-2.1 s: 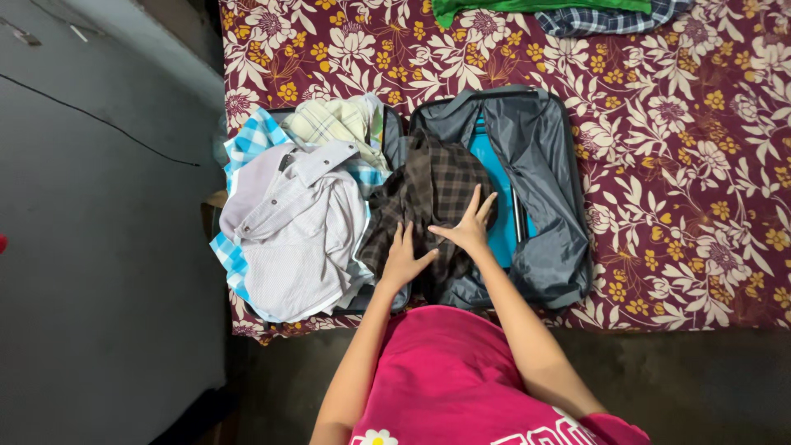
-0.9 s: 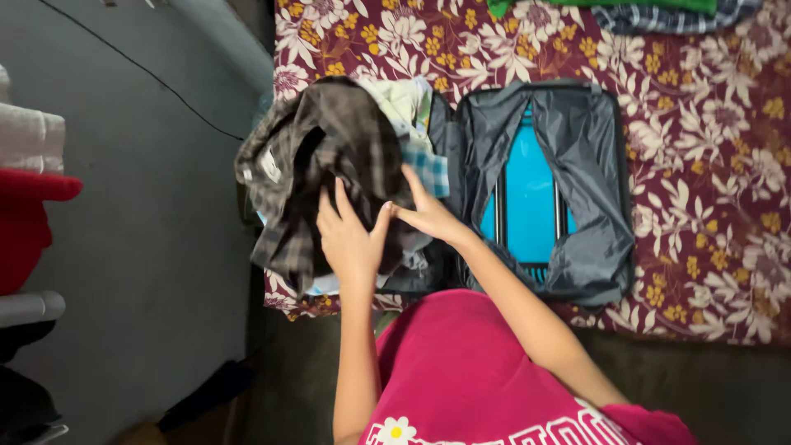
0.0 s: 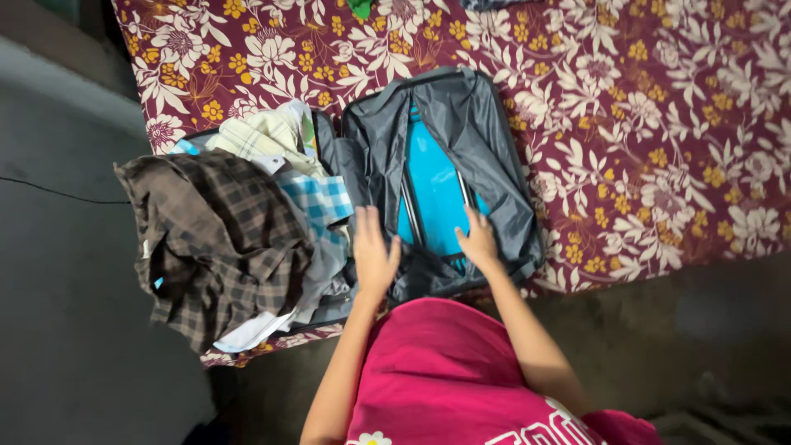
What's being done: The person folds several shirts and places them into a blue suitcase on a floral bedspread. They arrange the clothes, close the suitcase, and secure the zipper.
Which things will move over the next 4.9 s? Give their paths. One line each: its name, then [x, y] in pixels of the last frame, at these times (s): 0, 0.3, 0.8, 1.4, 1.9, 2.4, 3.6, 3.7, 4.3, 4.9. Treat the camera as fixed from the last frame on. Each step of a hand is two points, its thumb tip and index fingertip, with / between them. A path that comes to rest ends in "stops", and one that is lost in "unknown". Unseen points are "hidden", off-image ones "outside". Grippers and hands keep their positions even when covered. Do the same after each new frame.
left hand: [397, 239]/[370, 209] [418, 240]/[400, 219] [402, 230]/[400, 223] [443, 254]/[435, 232] [433, 250]/[448, 241] [380, 155]/[375, 141] [426, 237]/[423, 229] [433, 262]/[427, 273] [422, 300]/[413, 301] [462, 299]/[462, 292]
right hand: [457, 229]/[466, 204] [456, 225]/[459, 202] [466, 221]/[465, 211] [481, 204]/[471, 188] [436, 209]/[430, 196] [403, 218]/[406, 194] [457, 230]/[448, 221] [488, 235]/[482, 224] [515, 266]/[533, 259] [472, 279]/[458, 285]

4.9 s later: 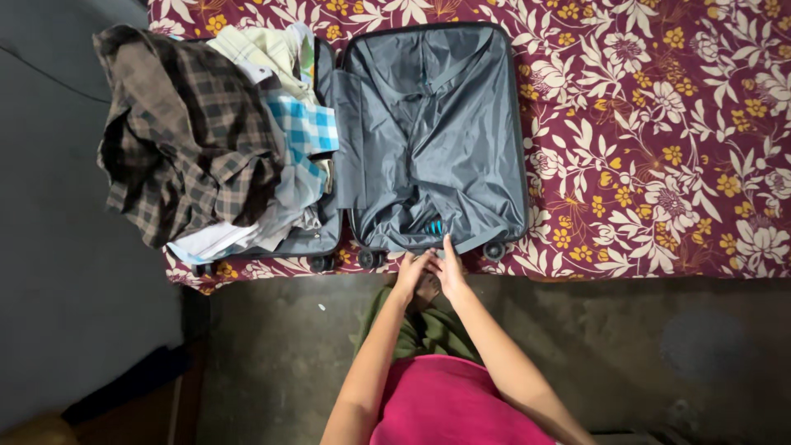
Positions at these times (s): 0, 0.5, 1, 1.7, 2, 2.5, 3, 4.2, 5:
left hand: [431, 248]/[433, 244] [412, 232]/[422, 223] [446, 181]/[440, 162] [433, 148]/[431, 143] [427, 153]/[426, 153] [447, 100]/[436, 86] [411, 68]/[407, 74] [424, 86]/[424, 84] [430, 80]/[428, 97]
right hand: [445, 231]/[432, 237] [464, 229]/[452, 226] [459, 169]/[455, 162] [433, 146]/[431, 146] [432, 148]/[424, 152] [449, 150]/[440, 158] [438, 138]/[436, 143] [446, 137]/[445, 137] [436, 131]/[439, 130]

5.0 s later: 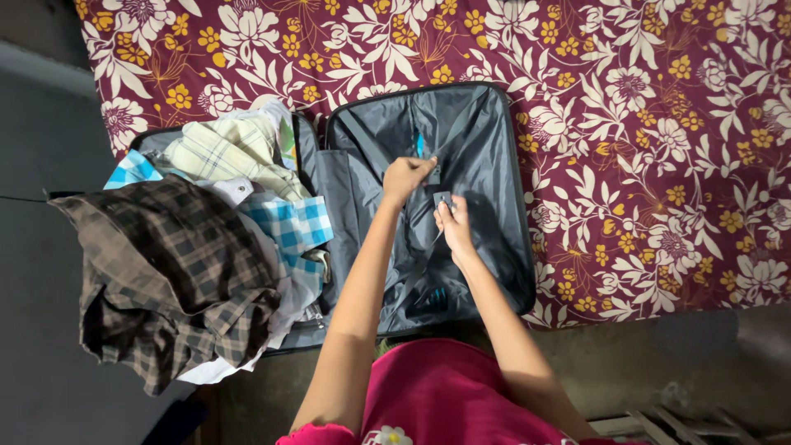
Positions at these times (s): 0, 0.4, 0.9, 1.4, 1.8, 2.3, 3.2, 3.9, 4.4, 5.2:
left hand: [435, 160]/[431, 171] [434, 165]/[432, 185] [435, 164]/[432, 182] [431, 166]/[431, 186] [433, 166]/[431, 184] [439, 174]/[434, 181] [458, 180]/[435, 177] [434, 173]/[431, 160] [437, 184]/[434, 190] [440, 185]/[439, 183]

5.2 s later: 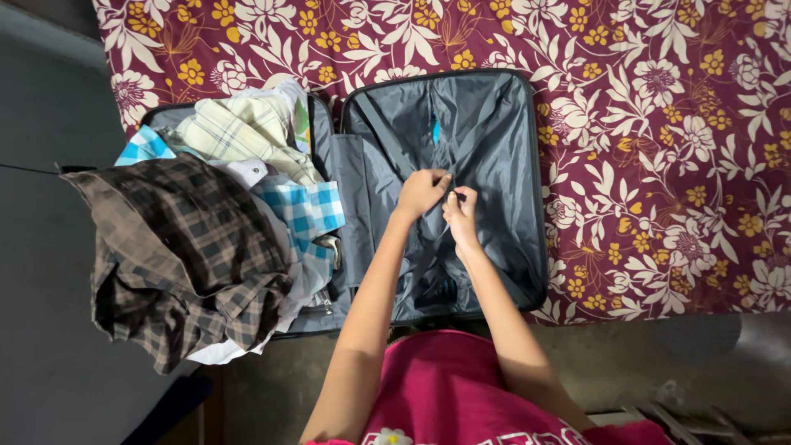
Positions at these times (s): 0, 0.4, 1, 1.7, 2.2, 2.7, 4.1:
brown plaid shirt: [188, 255] [188, 255] [188, 255] [188, 255] [188, 255] [188, 255] [235, 222]
bundle of white, cream and blue checked shirts: [278, 185] [278, 185] [278, 185] [278, 185] [278, 185] [278, 185] [183, 111]
left hand: [448, 177]/[448, 175] [439, 183]/[439, 164] [429, 276]/[419, 238] [411, 309]/[402, 279] [396, 306]/[389, 278] [184, 386]/[141, 376] [175, 271]/[176, 260]
right hand: [446, 195]/[454, 189] [441, 202]/[459, 187] [436, 241]/[451, 208] [421, 290]/[425, 261] [426, 274]/[424, 257] [323, 278]/[343, 240] [260, 250]/[283, 212]

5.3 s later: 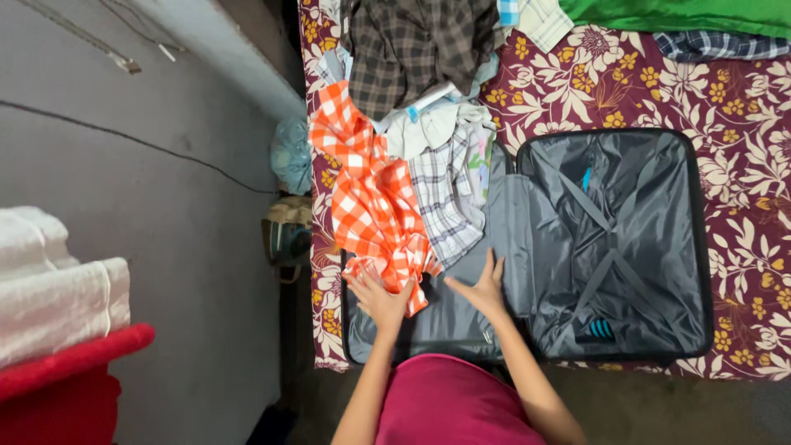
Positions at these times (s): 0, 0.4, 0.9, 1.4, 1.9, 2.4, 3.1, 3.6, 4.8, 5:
blue hard-shell suitcase: [522, 247] [522, 247] [522, 247] [522, 247] [522, 247] [525, 245] [542, 255] [597, 251] [575, 242] [575, 249]
bundle of orange checked and white plaid shirts: [398, 204] [408, 186] [399, 157] [397, 18] [415, 57] stops
left hand: [415, 281]/[362, 264] [432, 281]/[381, 243] [427, 225]/[379, 212] [328, 43]/[301, 11] [432, 317]/[429, 299] [378, 290]/[351, 269] [414, 335]/[397, 311] [711, 409]/[713, 371] [533, 228]/[505, 224] [531, 209]/[501, 208]
right hand: [446, 280]/[491, 246] [436, 252]/[460, 230] [443, 199]/[481, 185] [568, 58]/[564, 17] [442, 317]/[444, 296] [447, 334]/[443, 313] [497, 332]/[474, 303] [669, 329]/[623, 302] [721, 217]/[696, 213] [707, 193]/[677, 204]

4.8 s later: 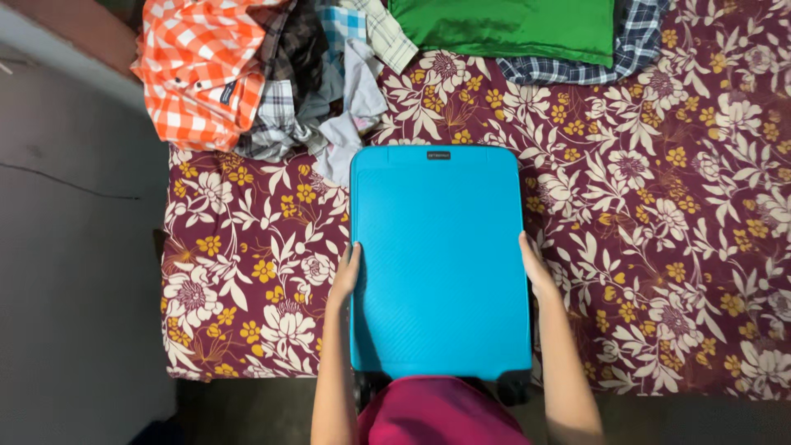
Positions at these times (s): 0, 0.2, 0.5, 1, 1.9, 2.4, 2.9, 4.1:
blue hard-shell suitcase: [439, 260] [439, 265] [435, 264] [448, 230] [450, 292] [453, 304] [445, 308] [462, 325]
left hand: [359, 242]/[350, 240] [355, 223]/[347, 225] [353, 208]/[344, 213] [322, 244]/[302, 208] [260, 291]/[260, 279] [199, 316]/[194, 310] [193, 315]/[195, 310] [214, 320]/[245, 320]
right hand: [524, 228]/[520, 227] [515, 206]/[506, 219] [501, 214]/[516, 215] [556, 244]/[582, 213] [341, 419]/[347, 358] [345, 421]/[361, 347] [351, 430]/[369, 344] outside/[350, 421]

